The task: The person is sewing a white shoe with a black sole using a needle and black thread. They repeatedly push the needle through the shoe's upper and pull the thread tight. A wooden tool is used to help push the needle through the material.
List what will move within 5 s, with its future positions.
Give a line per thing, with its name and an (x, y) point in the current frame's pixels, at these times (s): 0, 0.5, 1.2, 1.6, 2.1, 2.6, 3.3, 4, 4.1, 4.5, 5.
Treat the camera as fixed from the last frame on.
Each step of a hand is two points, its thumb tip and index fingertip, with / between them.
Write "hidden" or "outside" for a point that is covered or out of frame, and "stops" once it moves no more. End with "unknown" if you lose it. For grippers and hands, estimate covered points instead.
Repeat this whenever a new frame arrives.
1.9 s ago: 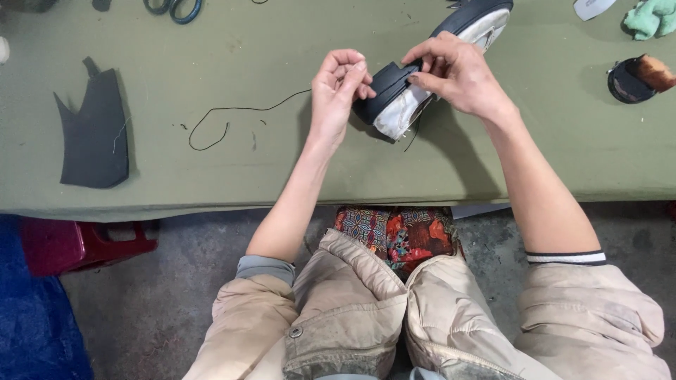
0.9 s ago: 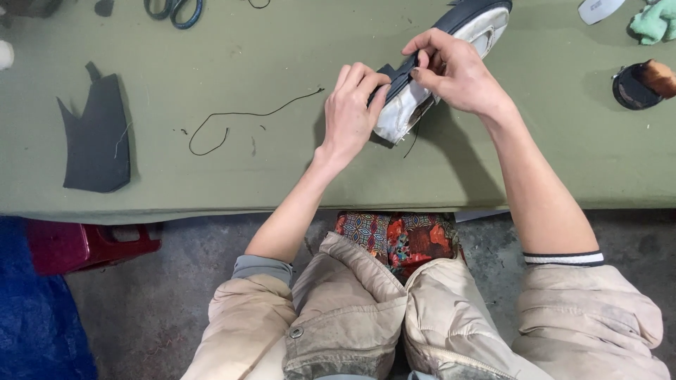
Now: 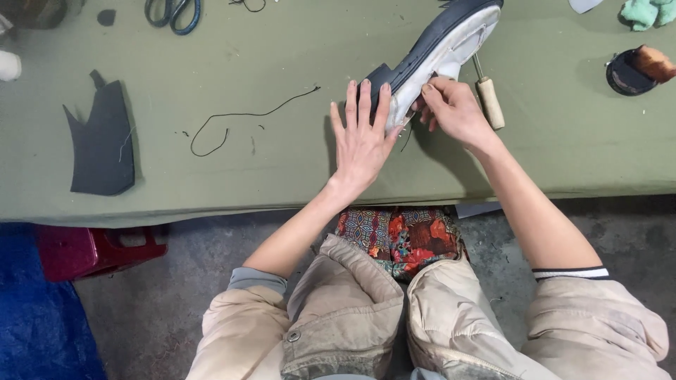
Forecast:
white shoe with black sole: (431, 61) (427, 53) (432, 60) (429, 58) (406, 39) (403, 37) (415, 42) (406, 41) stops
wooden-handled sewing awl: (488, 97) (488, 97) (490, 82) (521, 69) (415, 96) (402, 67) (399, 58) (382, 58) stops
black stitching thread: (409, 133) (410, 126) (375, 53) stops
left hand: (398, 125)/(386, 87) (387, 108)/(379, 78) (388, 104)/(387, 89) (385, 100)/(388, 87) (358, 69)/(351, 43) (354, 49)/(347, 40) (353, 40)/(352, 41) (350, 42)/(355, 56) stops
right hand: (426, 86)/(417, 99) (437, 97)/(426, 97) (483, 82)/(497, 72) (529, 43)/(519, 43) (414, 108)/(411, 98) (401, 76)/(406, 65) (399, 63)/(400, 54) (389, 69)/(398, 66) (389, 68)/(398, 67) (397, 66)/(401, 67) (395, 63)/(401, 66)

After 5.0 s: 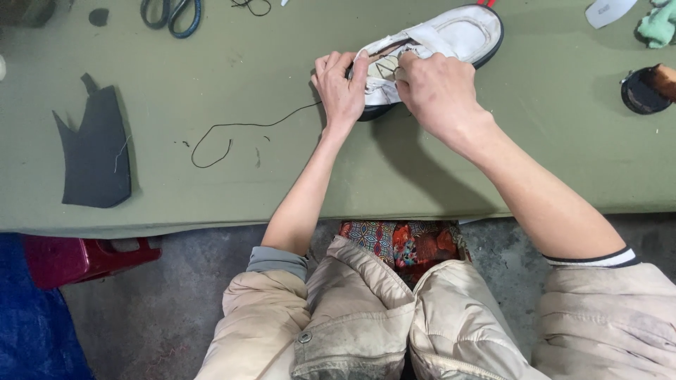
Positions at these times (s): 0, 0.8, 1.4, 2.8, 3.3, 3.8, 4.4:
right hand: (411, 79)/(418, 82) (403, 65)/(408, 68) (401, 66)/(407, 70) (411, 91)/(401, 63) (396, 70)/(401, 80) stops

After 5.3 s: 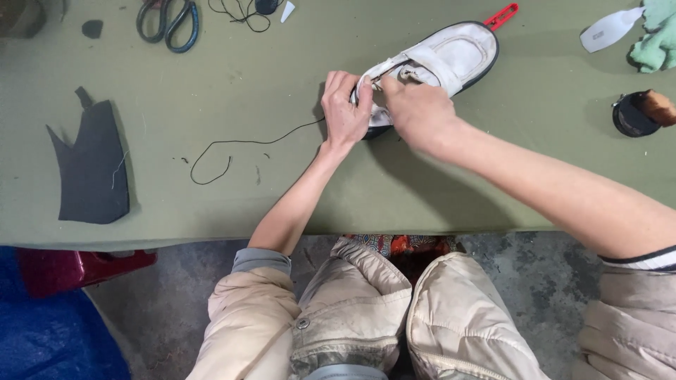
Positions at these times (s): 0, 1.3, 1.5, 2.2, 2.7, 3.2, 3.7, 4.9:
white shoe with black sole: (425, 74) (422, 78) (421, 74) (424, 69) (423, 69) (423, 70) (422, 69) (452, 99)
wooden-handled sewing awl: (381, 92) (387, 105) (395, 101) (392, 99) (393, 100) (394, 99) (391, 98) (425, 148)
left hand: (365, 79)/(365, 89) (363, 84)/(360, 95) (362, 81)/(358, 94) (365, 81)/(362, 94) (364, 82)/(362, 93) (363, 83)/(362, 93) (365, 82)/(362, 93) (414, 154)/(400, 135)
right hand: (410, 111)/(398, 91) (390, 105)/(404, 97) (392, 87)/(400, 102) (393, 96)/(407, 95) (394, 90)/(401, 102) (392, 92)/(402, 104) (390, 91)/(399, 102) (419, 154)/(434, 141)

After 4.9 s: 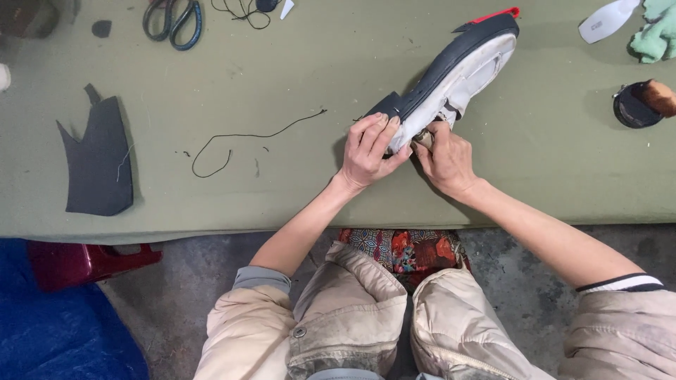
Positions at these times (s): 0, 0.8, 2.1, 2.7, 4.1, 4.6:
white shoe with black sole: (446, 84) (447, 86) (448, 88) (448, 77) (442, 70) (442, 71)
wooden-handled sewing awl: (423, 138) (426, 143) (425, 142) (422, 134) (410, 123) (409, 122)
left hand: (409, 141)/(395, 122) (410, 147)/(398, 126) (392, 119)/(390, 116) (383, 107)/(385, 105) (376, 79)/(375, 84) (374, 83)/(372, 85)
right hand: (417, 145)/(432, 132) (421, 148)/(431, 137) (418, 145)/(431, 138) (414, 138)/(427, 129) (396, 121)/(418, 120) (402, 120)/(415, 117)

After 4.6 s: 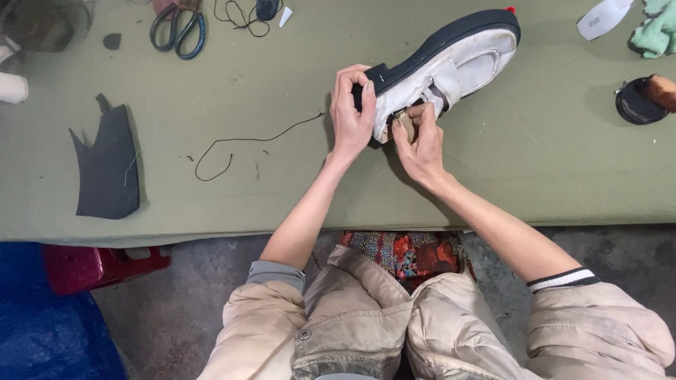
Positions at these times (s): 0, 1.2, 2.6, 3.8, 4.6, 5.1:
left hand: (366, 86)/(365, 88) (364, 81)/(361, 86) (396, 71)/(377, 76) (379, 98)/(376, 101) (356, 103)/(361, 99) (365, 97)/(358, 108)
right hand: (398, 121)/(411, 118) (399, 115)/(400, 115) (385, 128)/(403, 124) stops

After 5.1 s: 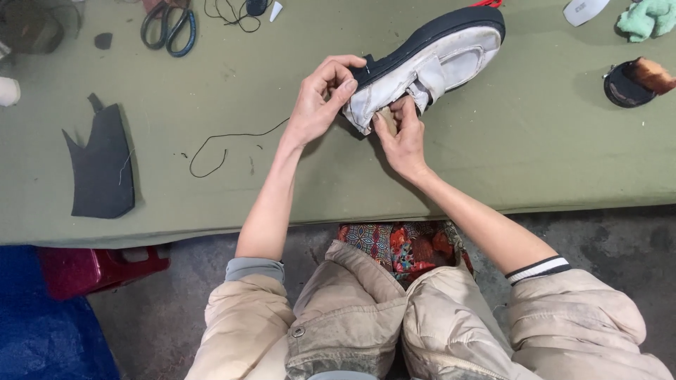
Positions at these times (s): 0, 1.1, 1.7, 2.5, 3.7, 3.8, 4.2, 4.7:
white shoe with black sole: (420, 66) (423, 66) (422, 59) (418, 58) (416, 56) stops
wooden-handled sewing awl: (387, 118) (389, 120) (387, 108) (384, 105) stops
left hand: (353, 82)/(348, 93) (384, 110)/(364, 73) (366, 96)/(357, 64) (363, 95)/(356, 63) (356, 83)/(354, 57) (355, 82)/(353, 56) (355, 80)/(353, 43) (357, 83)/(341, 41)
right hand: (377, 116)/(393, 115) (379, 114)/(393, 116) (380, 112)/(390, 122) (381, 118)/(391, 121) (382, 113)/(398, 103) (379, 105)/(385, 119) (384, 111)/(401, 111) (385, 113)/(393, 93)

